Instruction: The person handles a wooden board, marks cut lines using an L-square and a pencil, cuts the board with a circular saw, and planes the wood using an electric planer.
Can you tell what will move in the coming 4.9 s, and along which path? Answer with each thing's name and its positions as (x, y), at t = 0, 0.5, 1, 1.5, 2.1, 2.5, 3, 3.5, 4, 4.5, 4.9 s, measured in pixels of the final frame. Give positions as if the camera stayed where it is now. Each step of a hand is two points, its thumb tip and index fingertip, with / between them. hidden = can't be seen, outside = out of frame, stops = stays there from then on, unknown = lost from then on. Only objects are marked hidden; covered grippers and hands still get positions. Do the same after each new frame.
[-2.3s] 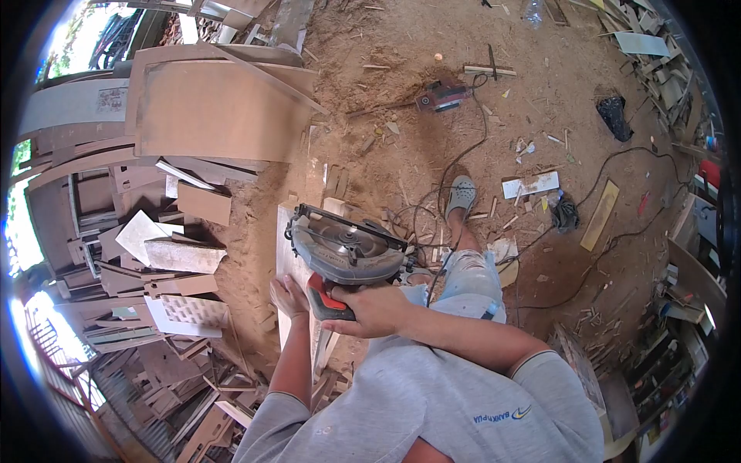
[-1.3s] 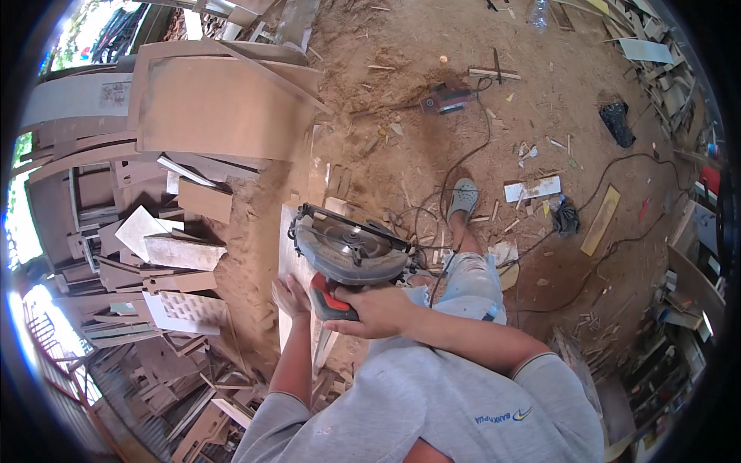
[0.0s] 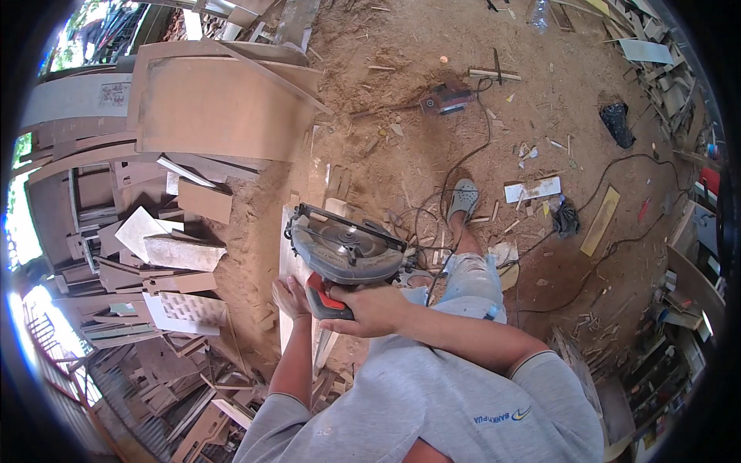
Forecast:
red and grey circular saw: (344, 255) (342, 253) (340, 253) (339, 253) (336, 251) (334, 250) (330, 248) (326, 246) (323, 245) (320, 243) (316, 243)
long pale wooden board: (298, 296) (297, 296) (296, 297) (296, 298) (296, 298) (295, 301) (293, 303) (290, 312) (288, 319) stops
left hand: (290, 277)/(285, 280) (292, 277)/(285, 280) (292, 277)/(285, 280) (293, 278)/(287, 281) (291, 279)/(287, 279) (291, 280)/(288, 280) (293, 280)/(289, 282) (296, 281)/(290, 282) (301, 281)/(291, 283) stops
right hand: (324, 328)/(333, 293) (322, 327)/(331, 289) (320, 326)/(327, 288) (319, 326)/(327, 288) (316, 325)/(325, 287) (313, 324)/(323, 286) (311, 319)/(320, 286) (307, 318)/(317, 284) (302, 317)/(312, 280) (300, 313)/(310, 277) (297, 312)/(307, 277)

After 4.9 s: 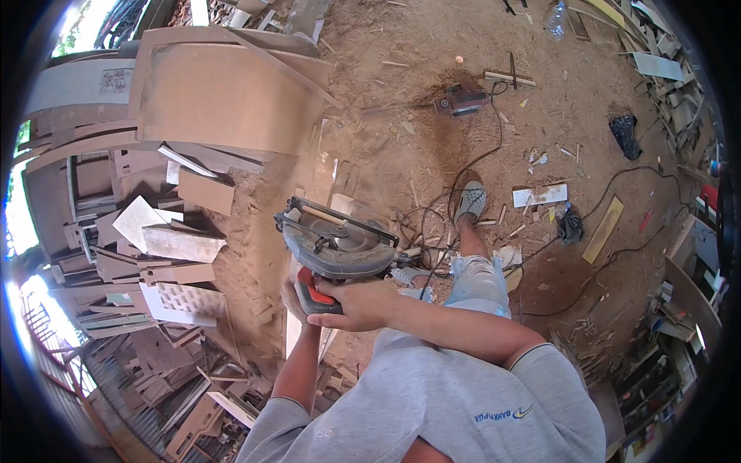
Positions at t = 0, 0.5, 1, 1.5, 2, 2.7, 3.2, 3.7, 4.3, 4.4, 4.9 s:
red and grey circular saw: (335, 248) (332, 246) (329, 244) (324, 243) (319, 240) (309, 235) (297, 232) (341, 261) (511, 346) (529, 319) (557, 139)
long pale wooden board: (293, 319) (293, 319) (294, 320) (295, 322) (294, 323) (291, 322) (289, 327) (287, 323) (281, 322) (276, 322) (277, 287)
left hand: (315, 280)/(300, 280) (320, 280)/(305, 276) (318, 277)/(301, 271) (316, 271)/(300, 267) (313, 272)/(299, 270) (297, 284)/(297, 280) (301, 281)/(294, 277) (293, 283)/(291, 283) (318, 269)/(283, 251) (335, 231)/(291, 211) (334, 194)/(300, 183)
right hand: (315, 322)/(322, 282) (310, 320)/(319, 281) (304, 318)/(315, 277) (298, 316)/(308, 275) (291, 312)/(302, 272) (278, 303)/(293, 267) (270, 308)/(288, 269) (350, 317)/(350, 288) (510, 376)/(524, 359) (529, 354)/(541, 334) (570, 164)/(571, 154)

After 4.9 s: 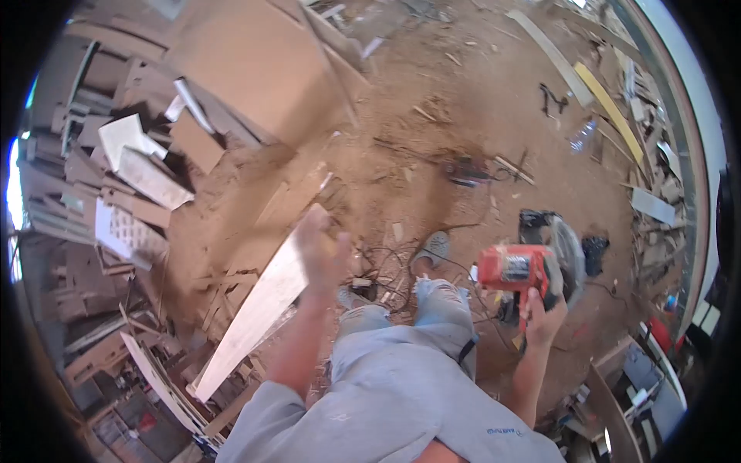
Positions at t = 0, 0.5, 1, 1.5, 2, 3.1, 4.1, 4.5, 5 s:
red and grey circular saw: (533, 269) (534, 226) (528, 217) (509, 210) (509, 210) hidden hidden hidden hidden
dark red electric planer: (467, 172) (467, 172) (467, 172) (467, 172) (454, 176) (456, 255) (428, 245) (435, 222) (437, 239)
long pale wooden board: (269, 295) (307, 267) (358, 236) (352, 228) (331, 221) (239, 325) (246, 335) stops
left hand: (345, 236)/(321, 214) (334, 222)/(329, 212) (355, 216)/(340, 217) (350, 215)/(337, 217) (342, 220)/(330, 223) (315, 262)/(273, 241) (316, 290)/(298, 249) (313, 286)/(302, 245) (310, 284)/(305, 254)
right hand: (533, 290)/(537, 282) (534, 223)/(535, 223) (511, 211)/(518, 212) (486, 213)/(489, 211) (450, 179)/(452, 173) (456, 273)/(460, 267) (421, 240)/(425, 244) (423, 206)/(427, 212) (427, 228)/(431, 233)

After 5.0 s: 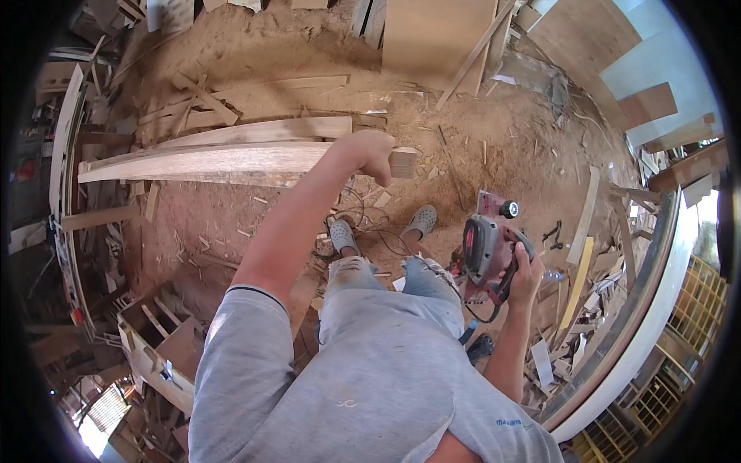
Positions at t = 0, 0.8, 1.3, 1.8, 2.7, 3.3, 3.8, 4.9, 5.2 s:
dark red electric planer: (491, 249) (454, 237) (441, 227) (440, 214) (451, 207) (485, 249) (476, 236) (431, 219) (432, 213)
long pale wooden board: (245, 162) (254, 167) (253, 174) (251, 175) (255, 165) (268, 167) (273, 154) (263, 158) (264, 158)
left hand: (380, 187)/(390, 158) (380, 201)/(390, 146) (376, 202)/(391, 150) (374, 203)/(388, 153) (376, 197)/(388, 148) (386, 205)/(375, 172) (399, 164)/(381, 140) (387, 143)/(375, 142) (388, 144)/(376, 142)
right hand: (522, 242)/(512, 246) (499, 217)/(479, 224) (483, 215)/(467, 223) (479, 203)/(463, 210) (492, 194)/(475, 195) (523, 245)/(509, 246) (499, 240)/(493, 237) (473, 204)/(455, 217) (473, 198)/(456, 211)

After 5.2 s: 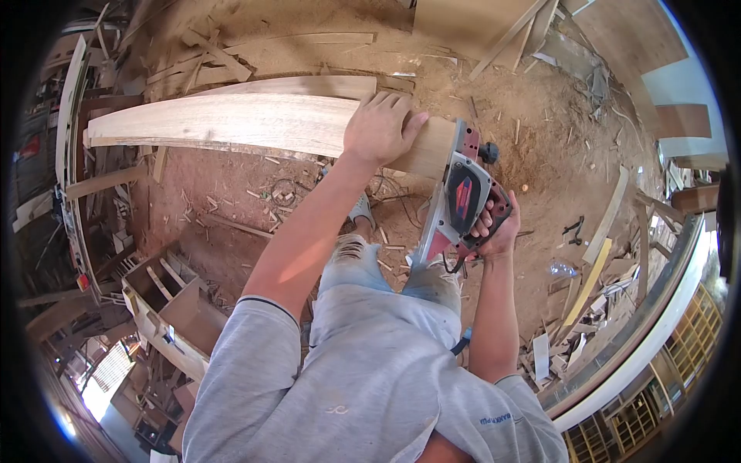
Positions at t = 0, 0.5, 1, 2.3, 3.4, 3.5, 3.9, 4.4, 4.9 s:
dark red electric planer: (463, 199) (475, 170) (458, 215) (474, 157) (510, 267) (509, 266) (504, 258) stops
long pale wooden board: (266, 123) (270, 123) (267, 125) (275, 125) (277, 154) (273, 161) (256, 173) (241, 163) (241, 156)
left hand: (424, 115)/(409, 111) (422, 117)/(406, 111) (422, 119)/(405, 111) (420, 119)/(408, 113) (400, 207)/(440, 159) (398, 210)/(433, 174) (398, 232)/(424, 210) (419, 203)/(443, 177) (415, 197)/(444, 150)
right hand: (514, 192)/(494, 205) (522, 167)/(499, 175) (509, 211)/(487, 225) (525, 156)/(503, 167) (538, 276)/(517, 278) (536, 273)/(515, 275) (534, 264)/(513, 268) (538, 256)/(517, 259) (541, 258)/(521, 263)

